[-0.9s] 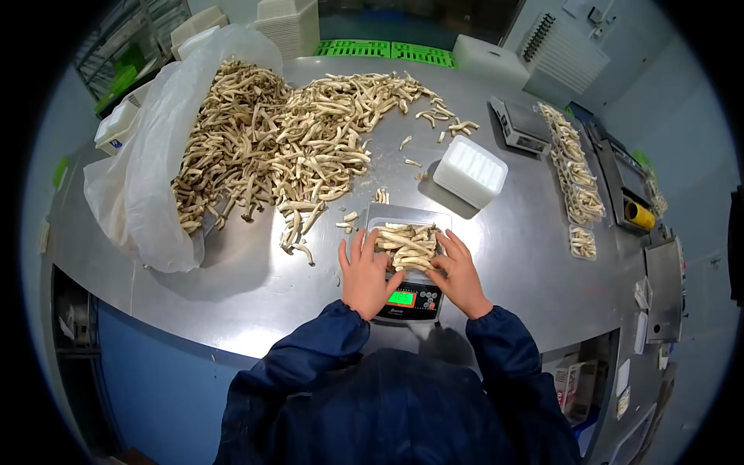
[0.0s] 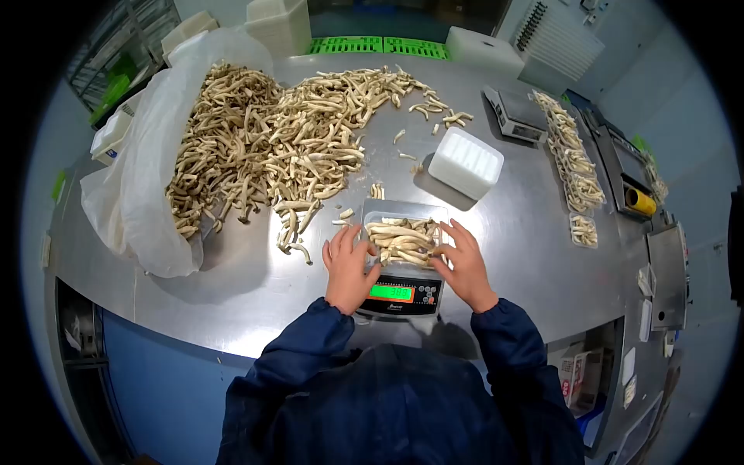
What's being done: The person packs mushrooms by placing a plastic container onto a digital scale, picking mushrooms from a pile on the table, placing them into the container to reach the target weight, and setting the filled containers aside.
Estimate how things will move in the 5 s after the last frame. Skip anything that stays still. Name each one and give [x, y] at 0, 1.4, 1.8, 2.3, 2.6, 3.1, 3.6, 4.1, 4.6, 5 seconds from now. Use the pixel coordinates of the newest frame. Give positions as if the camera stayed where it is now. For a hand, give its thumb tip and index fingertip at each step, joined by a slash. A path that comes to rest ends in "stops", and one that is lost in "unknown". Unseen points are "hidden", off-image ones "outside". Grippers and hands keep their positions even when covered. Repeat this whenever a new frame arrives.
small bunch of pale mushrooms: [405, 239] [404, 240] [402, 239] [407, 239] [405, 237] [396, 235] [388, 232] [401, 237] [404, 238] [409, 240]
left hand: [379, 268]/[372, 252] [381, 253]/[375, 244] [370, 259]/[365, 246] [386, 230]/[386, 225] [386, 245]/[383, 208] [389, 273]/[385, 212] [378, 256]/[373, 239] [368, 237]/[365, 224] [378, 223]/[382, 215] [376, 223]/[385, 215]
right hand: [435, 261]/[439, 252] [439, 261]/[440, 256] [437, 258]/[436, 252] [442, 259]/[440, 253] [433, 255]/[433, 237] [401, 259]/[403, 217] [409, 249]/[413, 240] [437, 233]/[440, 230] [429, 233]/[435, 226] [434, 239]/[431, 231]

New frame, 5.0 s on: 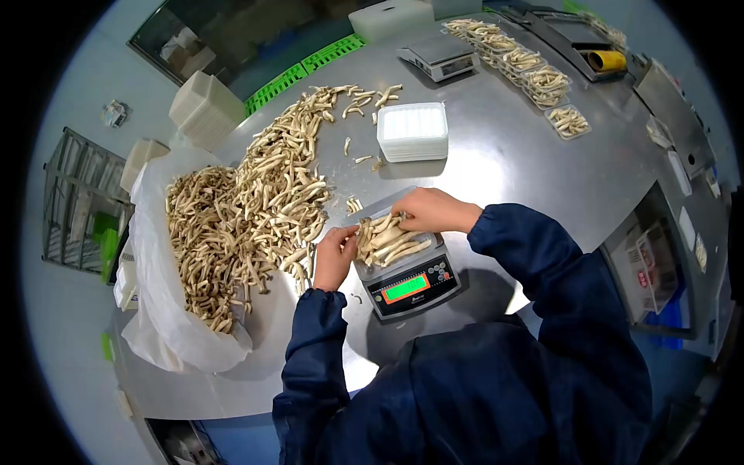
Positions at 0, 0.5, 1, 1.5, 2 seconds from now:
long pale mushroom: [408, 251] [408, 251] [416, 272] [447, 326] [434, 335]
left hand: [352, 239]/[356, 228] [349, 242]/[350, 232] [352, 248]/[355, 235] [396, 328]/[400, 317] [422, 363]/[437, 345]
right hand: [406, 224]/[401, 218] [405, 230]/[402, 230] [401, 228]/[400, 227] [467, 290]/[462, 284] [448, 333]/[444, 325]

